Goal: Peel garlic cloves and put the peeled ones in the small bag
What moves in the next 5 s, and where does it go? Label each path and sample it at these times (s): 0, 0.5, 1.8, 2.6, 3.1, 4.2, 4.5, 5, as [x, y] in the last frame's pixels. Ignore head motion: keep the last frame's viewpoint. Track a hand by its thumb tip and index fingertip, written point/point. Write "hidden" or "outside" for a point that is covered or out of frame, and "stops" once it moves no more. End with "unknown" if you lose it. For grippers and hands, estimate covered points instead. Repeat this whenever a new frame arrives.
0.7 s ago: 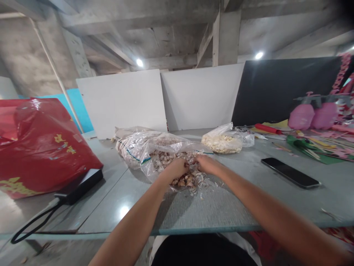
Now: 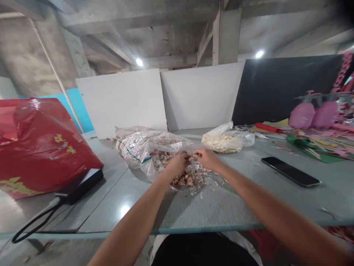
left hand: [190, 162]/[192, 158] [192, 160]/[191, 157] [190, 154]/[189, 150] [191, 154]/[190, 150] [193, 153]/[194, 149] [193, 157]/[195, 152] [193, 154]/[195, 150] [192, 152]/[194, 150]
right hand: [194, 158]/[193, 158] [193, 157]/[196, 160] [193, 154]/[192, 158] [195, 154]/[193, 155] [196, 149]/[192, 149] [197, 155]/[194, 155] [199, 152]/[196, 151] [198, 151]/[197, 150]

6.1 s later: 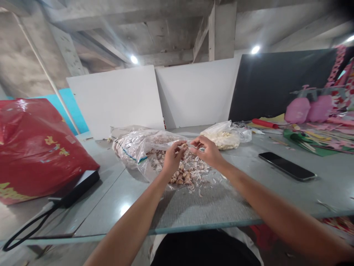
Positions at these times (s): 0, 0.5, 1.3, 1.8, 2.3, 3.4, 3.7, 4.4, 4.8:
left hand: [186, 148]/[186, 143] [188, 152]/[192, 147] [189, 153]/[190, 148] [189, 155]/[189, 148] [191, 154]/[190, 148] [186, 147]/[187, 142] [187, 147]/[185, 144] [187, 149]/[184, 148] [189, 149]/[192, 146]
right hand: [192, 148]/[192, 145] [191, 153]/[192, 152] [190, 153]/[192, 153] [191, 152]/[192, 151] [192, 151]/[193, 151] [190, 154]/[190, 152] [191, 152]/[192, 154] [191, 151]/[197, 159] [192, 151]/[197, 159]

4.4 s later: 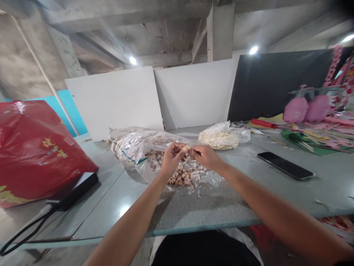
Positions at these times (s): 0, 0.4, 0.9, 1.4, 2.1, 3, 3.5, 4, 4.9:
left hand: [186, 150]/[183, 149] [188, 150]/[191, 146] [182, 147]/[180, 147] [190, 153]/[188, 145] [189, 152]/[188, 144] [190, 153]/[190, 146] [191, 153]/[191, 146] [188, 150]/[189, 145] [187, 148]/[186, 146]
right hand: [190, 152]/[196, 159] [191, 152]/[196, 160] [191, 151]/[189, 145] [191, 149]/[187, 149] [192, 151]/[191, 156] [193, 154]/[195, 159] [193, 153]/[195, 157] [198, 144]/[195, 144] [192, 151]/[195, 158]

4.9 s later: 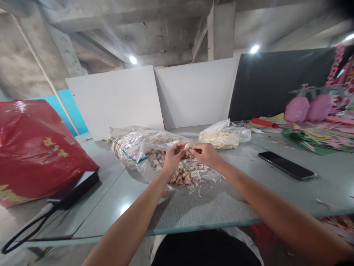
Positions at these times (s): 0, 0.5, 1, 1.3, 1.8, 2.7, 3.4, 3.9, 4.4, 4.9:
left hand: [188, 148]/[187, 145] [190, 149]/[187, 146] [187, 148]/[187, 145] [186, 147]/[187, 144] [190, 151]/[188, 146] [189, 149]/[187, 146] [192, 154]/[191, 152] [192, 155]/[191, 152] [192, 153]/[192, 151] [191, 154]/[190, 150]
right hand: [192, 150]/[196, 157] [194, 153]/[196, 156] [196, 146]/[197, 151] [191, 148]/[188, 152] [191, 148]/[188, 149] [192, 150]/[191, 154] [191, 150]/[188, 150] [194, 151]/[190, 152] [192, 150]/[189, 149] [192, 147]/[192, 151]

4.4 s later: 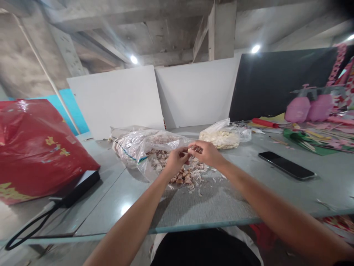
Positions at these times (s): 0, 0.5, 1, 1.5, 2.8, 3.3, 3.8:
garlic clove: [190, 151] [191, 150] [186, 147] [187, 147] [194, 142] [233, 130] hidden
left hand: [192, 153]/[192, 150] [191, 154]/[190, 149] [187, 149]/[185, 144] [189, 150]/[186, 145] [183, 147]/[185, 151] [186, 157]/[187, 158] [185, 163]/[189, 162]
right hand: [192, 150]/[189, 148] [192, 147]/[192, 150] [196, 140]/[195, 145] [192, 143]/[187, 144] [196, 144]/[196, 141] [232, 129]/[231, 125] [199, 149]/[202, 154]

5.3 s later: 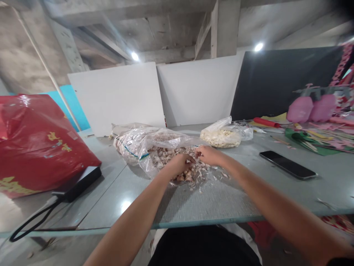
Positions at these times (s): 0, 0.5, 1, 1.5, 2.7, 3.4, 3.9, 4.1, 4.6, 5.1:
left hand: [190, 163]/[195, 163] [189, 165]/[195, 166] [188, 166]/[194, 167] [195, 152]/[194, 150] [192, 148]/[190, 146] [193, 154]/[191, 153] stops
right hand: [202, 159]/[196, 160] [205, 163]/[199, 161] [208, 166]/[202, 166] [193, 153]/[191, 152] [192, 147]/[192, 146] [192, 155]/[196, 155] stops

